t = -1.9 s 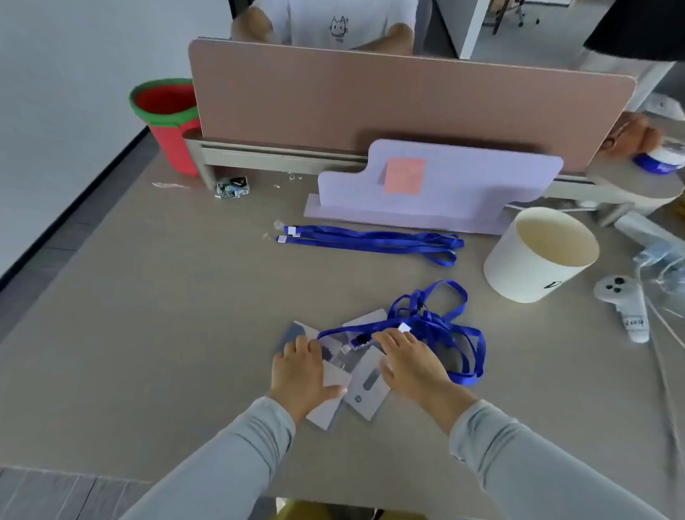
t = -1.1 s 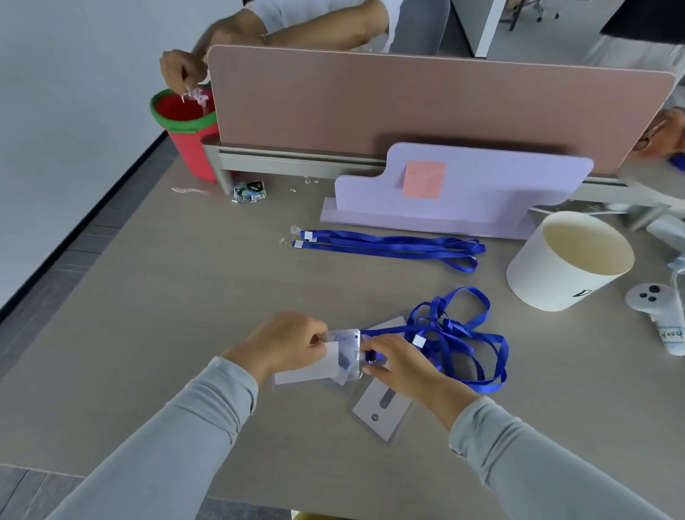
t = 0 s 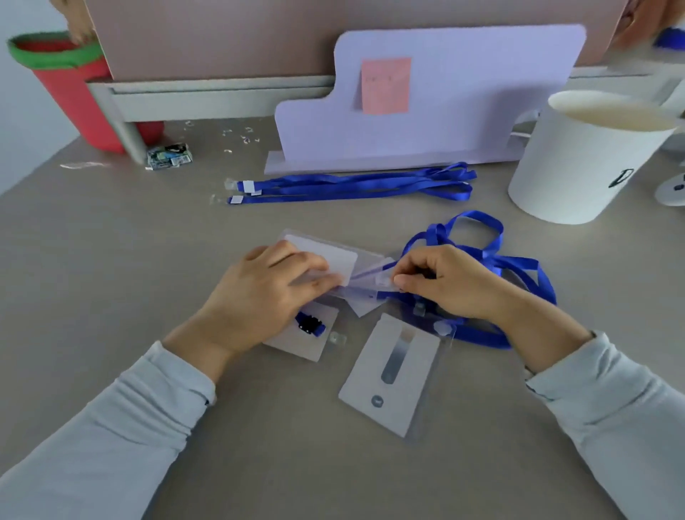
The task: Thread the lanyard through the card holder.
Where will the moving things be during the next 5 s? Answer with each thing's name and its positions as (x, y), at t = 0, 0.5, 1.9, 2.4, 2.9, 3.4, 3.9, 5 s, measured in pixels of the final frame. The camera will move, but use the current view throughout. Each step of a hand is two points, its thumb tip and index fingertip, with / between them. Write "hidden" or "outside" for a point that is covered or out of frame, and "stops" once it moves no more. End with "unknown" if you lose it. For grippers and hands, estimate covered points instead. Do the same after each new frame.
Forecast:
clear card holder with white card: (326, 262) (334, 285) (302, 275) (294, 267) (300, 263) (292, 265) (298, 261) (288, 288)
blue lanyard: (460, 270) (462, 268) (472, 274) (479, 278) (478, 279) (477, 280) (474, 281) (464, 263)
left hand: (303, 282)/(335, 272) (356, 293)/(354, 271) (373, 293)/(361, 292) (365, 290)/(355, 287) (367, 291)/(353, 279) (352, 287)/(353, 288) (350, 281)/(344, 292) (361, 237)/(351, 264)
right hand: (392, 277)/(389, 284) (374, 275)/(373, 282) (374, 288)/(362, 288) (372, 287)/(356, 284) (369, 288)/(380, 269) (364, 290)/(374, 281) (361, 290)/(363, 282) (449, 196)/(451, 179)

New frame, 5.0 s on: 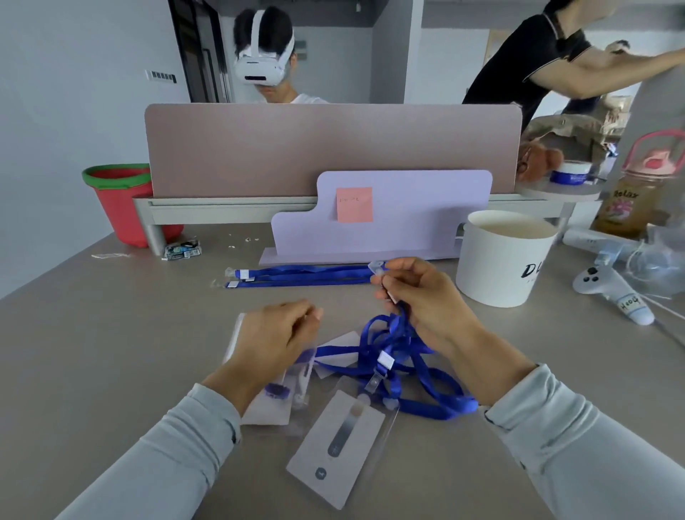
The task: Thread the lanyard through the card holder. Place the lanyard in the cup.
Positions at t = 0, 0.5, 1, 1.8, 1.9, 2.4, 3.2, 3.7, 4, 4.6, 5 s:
clear card holder with white card: (262, 348) (411, 361) (424, 295) (505, 395) (509, 392) (446, 350) (135, 315) (144, 305) (145, 303) (155, 302) (169, 314)
blue lanyard: (399, 330) (458, 288) (534, 249) (615, 386) (616, 386) (573, 386) (448, 324) stops
blue lanyard with black buckle: (332, 269) (332, 269) (332, 269) (332, 269) (332, 269) (332, 269) (332, 269) (328, 268) (332, 267) (329, 254) (327, 267)
left hand: (321, 309)/(314, 330) (452, 305)/(443, 319) (472, 245)/(488, 257) (552, 366)/(573, 369) (551, 351)/(572, 342) (499, 314)/(478, 316) (195, 276)/(193, 275) (184, 276)/(185, 277) (185, 277)/(186, 280) (200, 277)/(201, 276) (219, 292)/(209, 300)
right hand: (384, 280)/(384, 268) (446, 214)/(451, 199) (562, 246)/(565, 244) (625, 393)/(588, 366) (628, 395)/(591, 372) (567, 337)/(540, 326) (274, 286)/(267, 284) (240, 272)/(237, 271) (242, 267)/(242, 270) (256, 232)/(252, 235) (265, 286)/(256, 275)

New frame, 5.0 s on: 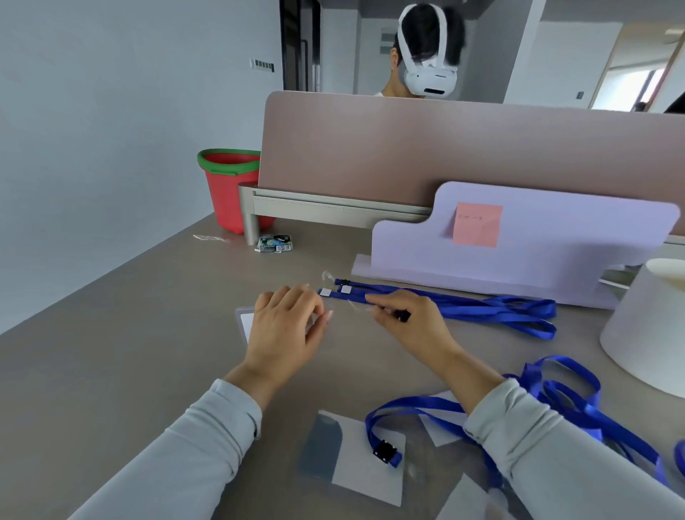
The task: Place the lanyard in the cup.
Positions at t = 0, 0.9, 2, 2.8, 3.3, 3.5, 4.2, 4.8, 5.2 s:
clear card holder with white card: (273, 326) (294, 339) (299, 347) (300, 344) (297, 346) (299, 345) stops
left hand: (327, 310)/(314, 316) (339, 362)/(336, 328) (350, 356)/(337, 334) (352, 353)/(337, 332) (355, 345)/(355, 335) (351, 347)/(349, 344) (352, 347)/(345, 353) (353, 347)/(350, 354) (360, 347)/(352, 355)
right hand: (373, 310)/(364, 294) (365, 337)/(359, 329) (355, 350)/(353, 336) (354, 348)/(351, 336) (354, 349)/(356, 336) (356, 347)/(349, 344) (357, 348)/(351, 350) (358, 348)/(353, 350) (362, 347)/(358, 349)

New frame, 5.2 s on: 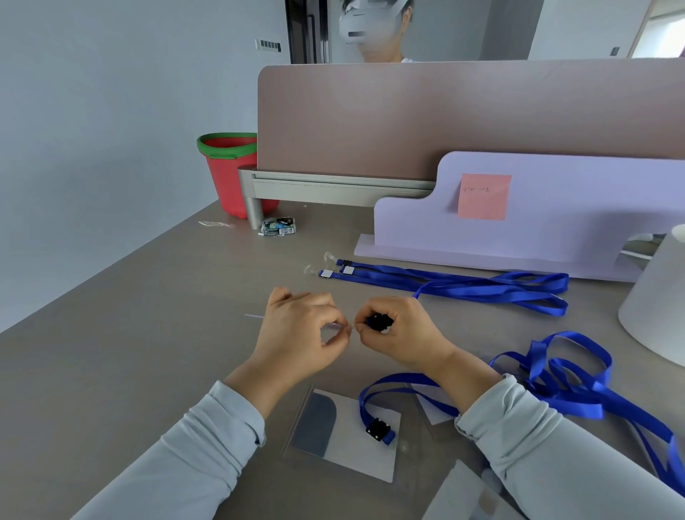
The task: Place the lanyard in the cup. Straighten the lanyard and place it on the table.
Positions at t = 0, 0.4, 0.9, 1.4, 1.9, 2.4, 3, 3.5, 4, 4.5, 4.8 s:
clear card holder with white card: (296, 323) (305, 318) (478, 349) (632, 423) (623, 414) (617, 401) (612, 355) (599, 339) (597, 341) (593, 343) (520, 311)
blue lanyard with black buckle: (441, 284) (472, 289) (572, 302) (609, 319) (599, 323) (568, 319) outside (655, 246) (656, 250) (665, 253) (610, 288)
left hand: (352, 326)/(347, 334) (366, 303)/(364, 314) (549, 311)/(549, 311) outside outside outside outside/(673, 288) (650, 259)/(635, 267) (657, 261)/(638, 268) (660, 263)/(647, 268) (608, 241)/(600, 247)
right hand: (357, 326)/(353, 328) (371, 301)/(369, 302) (603, 300)/(591, 273) outside outside outside outside outside outside outside (611, 293)/(590, 245)

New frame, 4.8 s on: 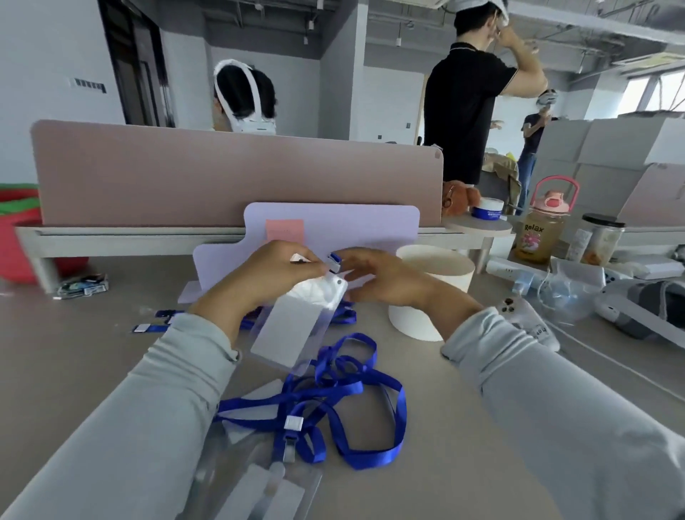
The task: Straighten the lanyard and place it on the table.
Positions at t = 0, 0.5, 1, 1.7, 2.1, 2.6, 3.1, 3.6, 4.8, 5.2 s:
clear card holder with white card: (293, 324) outside outside hidden outside outside outside outside stops
blue lanyard with black buckle: (340, 295) (139, 274) outside outside outside outside outside outside outside outside
left hand: (328, 264)/(328, 268) (63, 315)/(60, 330) outside outside outside outside outside outside outside outside
right hand: (344, 298)/(330, 267) (166, 268)/(150, 275) outside outside outside outside outside outside outside outside

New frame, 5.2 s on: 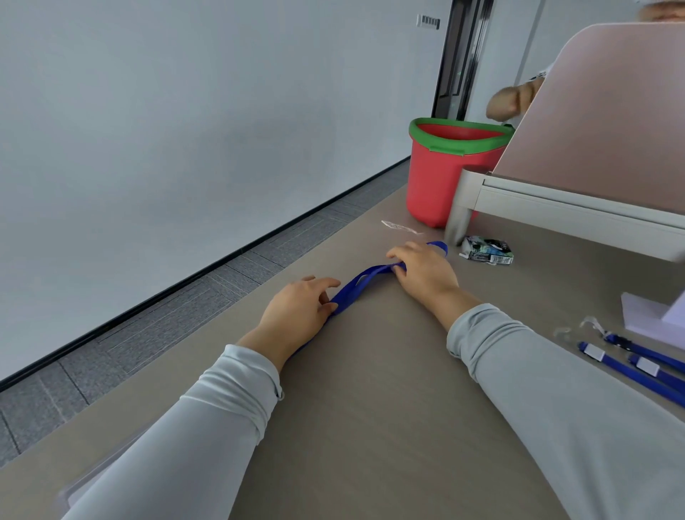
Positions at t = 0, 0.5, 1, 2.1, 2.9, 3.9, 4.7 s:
left hand: (335, 297)/(341, 278) (345, 305)/(340, 297) (333, 284)/(327, 301) (338, 286)/(331, 297) (331, 296)/(324, 303) (333, 296)/(328, 296) (327, 297)/(340, 292)
right hand: (397, 265)/(390, 256) (366, 288)/(350, 277) (369, 275)/(371, 290) (423, 251)/(429, 255) (402, 249)/(395, 243) (377, 260)/(371, 246) (365, 258)/(378, 253)

